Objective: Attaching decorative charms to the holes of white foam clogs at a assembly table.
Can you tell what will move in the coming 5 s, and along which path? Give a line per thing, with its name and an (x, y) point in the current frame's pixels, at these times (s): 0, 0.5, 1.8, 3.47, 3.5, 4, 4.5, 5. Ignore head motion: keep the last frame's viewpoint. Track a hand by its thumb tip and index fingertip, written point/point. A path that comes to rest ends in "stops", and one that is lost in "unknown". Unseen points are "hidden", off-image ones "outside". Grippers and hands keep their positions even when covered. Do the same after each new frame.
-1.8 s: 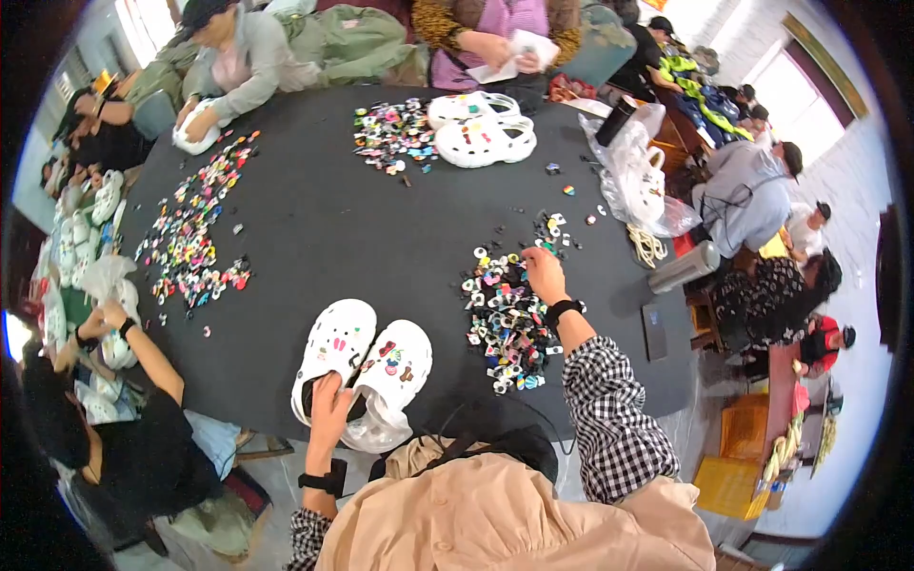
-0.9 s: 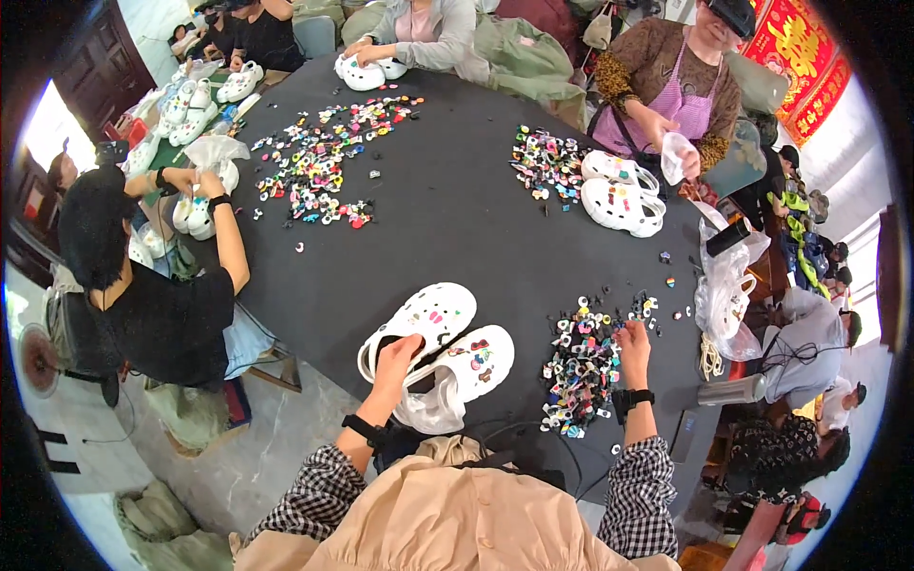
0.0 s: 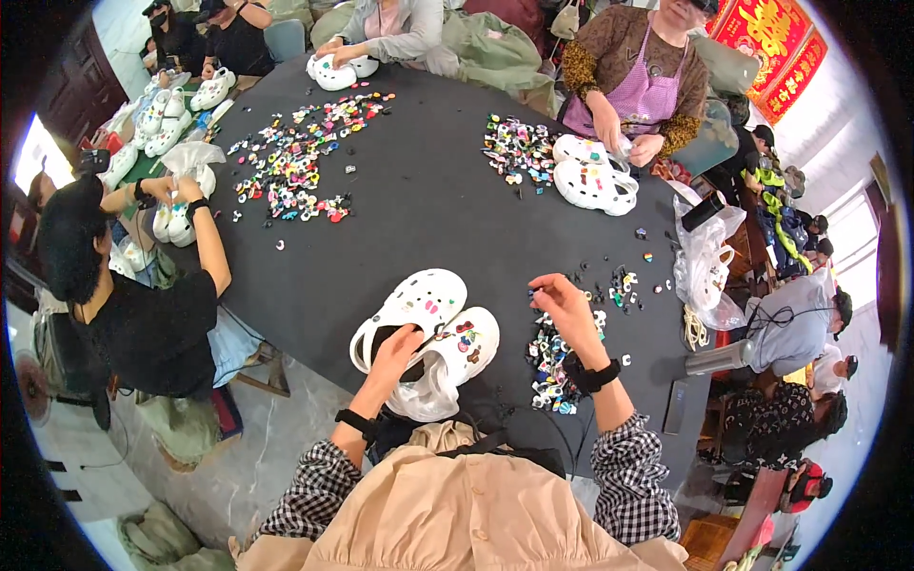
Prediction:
small blue and red charm: (533, 293) (449, 289) (437, 300) (423, 292) stops
left hand: (419, 333)/(413, 326) (430, 340)/(429, 321) (437, 347)/(431, 330) (422, 338)/(421, 335) (421, 338)/(420, 335) (408, 323)/(409, 322) (411, 326)/(409, 333) (429, 341)/(416, 332)
right hand: (538, 293)/(534, 288) (452, 292)/(452, 284) (442, 295)/(434, 271) (484, 352)/(481, 332) (484, 358)/(481, 337) (455, 403)/(445, 375) (496, 391)/(491, 367) (765, 406)/(765, 388)

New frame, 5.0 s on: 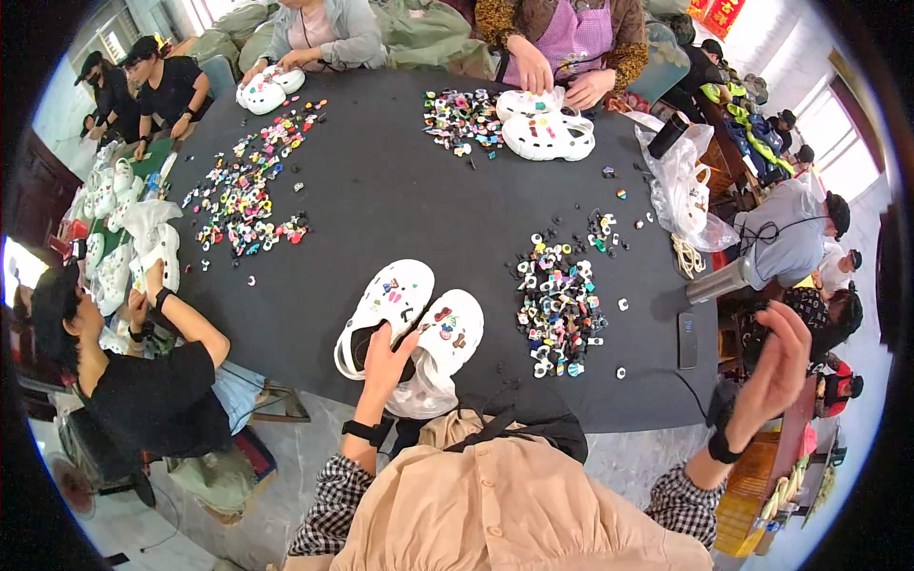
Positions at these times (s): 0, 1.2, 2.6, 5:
left hand: (415, 336)/(402, 329) (427, 348)/(404, 328) (439, 361)/(414, 329) (433, 365)/(409, 333)
right hand: (775, 333)/(771, 314) (468, 351)/(464, 334) (466, 354)/(465, 349) (571, 322)/(570, 315)

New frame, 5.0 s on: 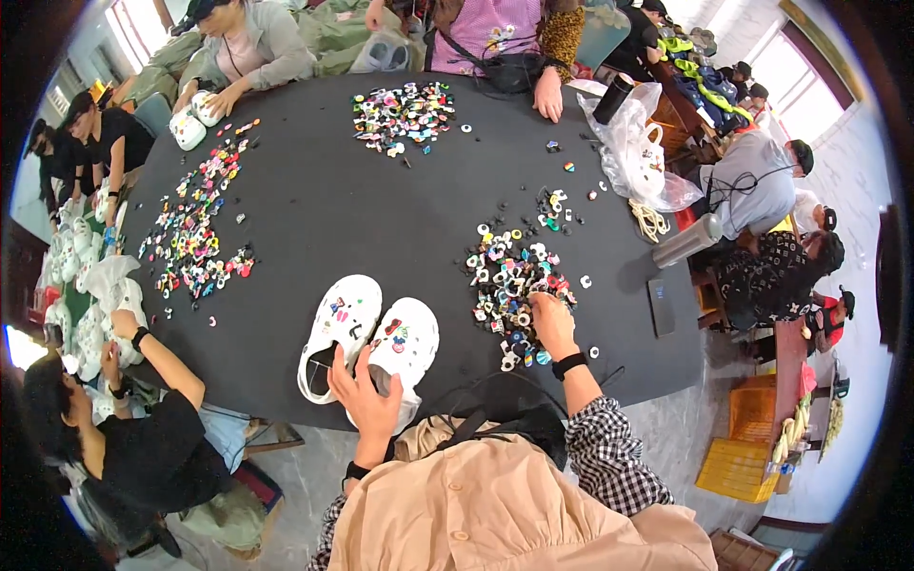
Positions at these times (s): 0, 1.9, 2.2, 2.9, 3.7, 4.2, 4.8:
small yellow-green charm: hidden hidden (512, 300) (433, 346) (419, 357) stops
right hand: (534, 308)/(533, 301) (511, 304)/(511, 296) (520, 303)/(518, 295) (440, 347)/(434, 337) (425, 359)/(424, 350) stops

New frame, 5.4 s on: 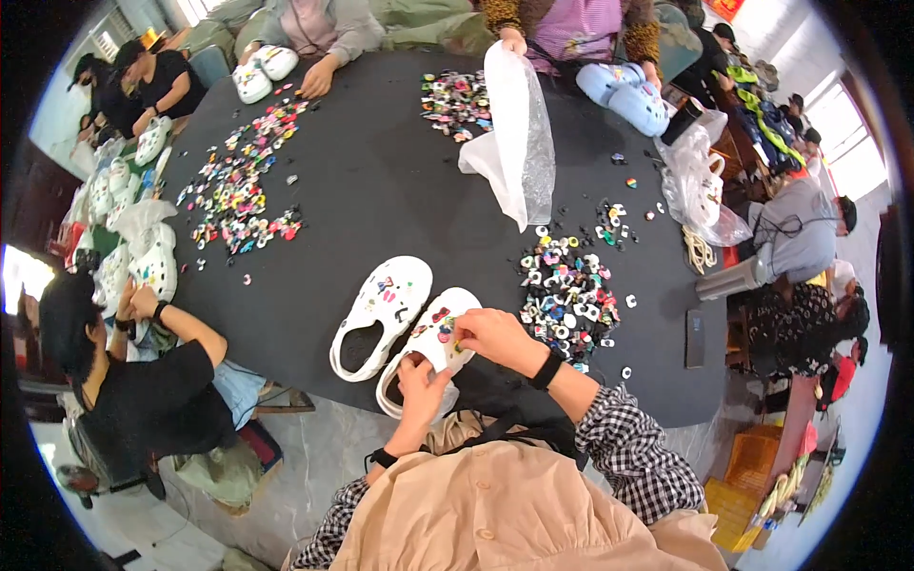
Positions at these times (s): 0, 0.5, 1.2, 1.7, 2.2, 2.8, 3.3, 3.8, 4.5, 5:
small white charm: hidden hidden hidden hidden hidden hidden hidden hidden (605, 314) (529, 339)
left hand: (450, 373)/(440, 358) (441, 373)/(433, 360) (430, 371)/(422, 355) (434, 371)/(423, 351) (434, 372)/(422, 351) (435, 373)/(424, 356) (441, 373)/(430, 357) (440, 374)/(430, 356) (438, 373)/(428, 355) (441, 371)/(423, 349)
right hand: (464, 341)/(464, 334) (456, 348)/(434, 289) (459, 348)/(461, 300) (678, 312)/(683, 291) (649, 373)/(653, 365) (588, 313)/(601, 310) (587, 321)/(588, 315) (605, 316)/(608, 312) (607, 321)/(608, 307) (530, 343)/(530, 332)

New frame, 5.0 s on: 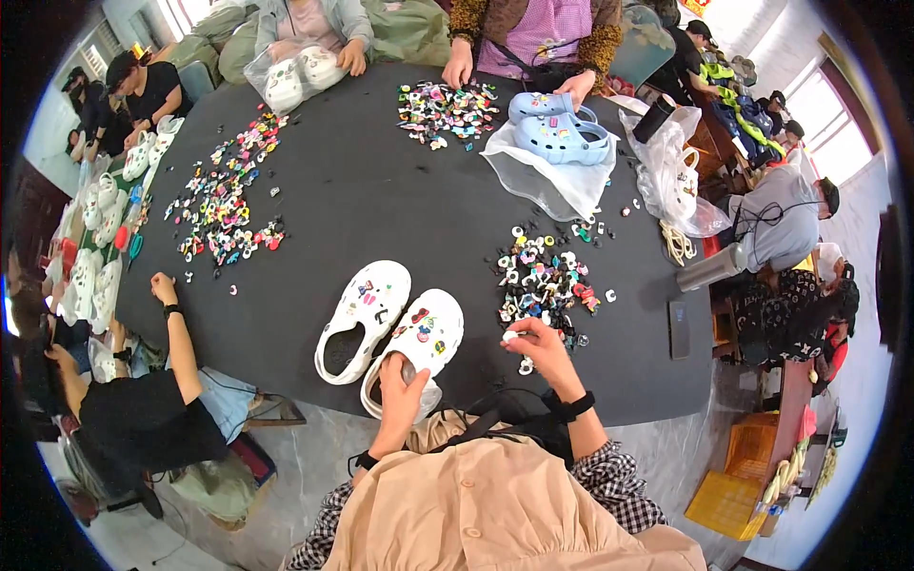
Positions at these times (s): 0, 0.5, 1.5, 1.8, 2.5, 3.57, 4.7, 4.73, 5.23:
white foam clog with charms: (363, 318) (363, 318) (363, 318) (363, 318) (363, 318) (346, 318) (283, 366) (279, 368) (247, 367)
white foam clog with paper stuffing: (418, 347) (416, 348) (413, 347) (413, 347) (413, 349) (395, 356) (334, 372) (331, 374) (304, 363)
small yellow-green charm: (440, 345) (440, 347) (437, 346) (437, 344) (439, 347) (422, 344) (356, 360) (344, 353) (314, 346)
small white charm: (510, 337) (458, 349) (442, 362) (440, 361) (467, 333) (601, 320) hidden hidden hidden
left hand: (426, 373)/(407, 352) (429, 371)/(412, 353) (433, 374)/(426, 361) (433, 375)/(426, 361) (434, 373)/(426, 358) (390, 361)/(360, 338) (337, 385)/(325, 380) (334, 387)/(322, 381) (305, 383)/(292, 378)
right hand: (511, 341)/(511, 331) (460, 352)/(460, 345) (448, 361)/(450, 354) (446, 362)/(447, 355) (471, 336)/(475, 331) (605, 319)/(605, 317) (599, 319)/(598, 313) (600, 319)/(599, 312) (578, 316)/(575, 310)

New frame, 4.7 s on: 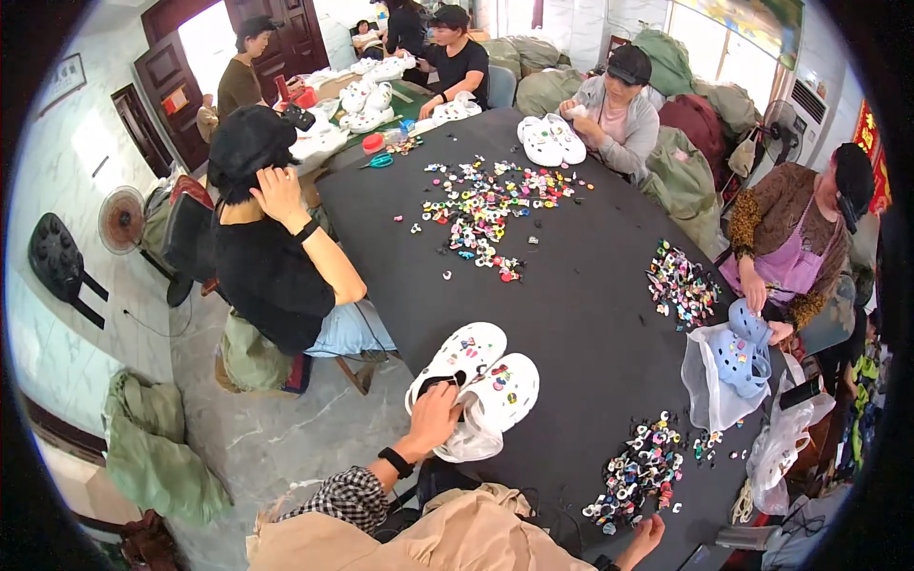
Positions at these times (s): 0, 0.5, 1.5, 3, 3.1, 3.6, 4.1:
white foam clog with charms: (457, 364) (445, 343) (424, 311) (459, 326) stops
white foam clog with paper stuffing: (491, 403) (487, 380) (461, 346) (486, 346) (497, 345) stops
small yellow-green charm: (513, 398) (501, 376) (476, 342) (487, 340) stops
plastic bag with white clogs: hidden (323, 138) (323, 138) (323, 138) (323, 138) (323, 138) (619, 385)
left hand: (460, 408)/(456, 396) (446, 386)/(441, 374) (422, 353)/(419, 331) (478, 375)/(481, 357) (485, 388)/(490, 370) (642, 532)/(680, 492) (611, 507)/(653, 477)
right hand: (651, 519)/(654, 514) (649, 502)/(650, 496) (630, 494)/(628, 489) (598, 487)/(599, 481) (604, 485)/(606, 479) (613, 474)/(615, 466) (636, 450)/(646, 437)

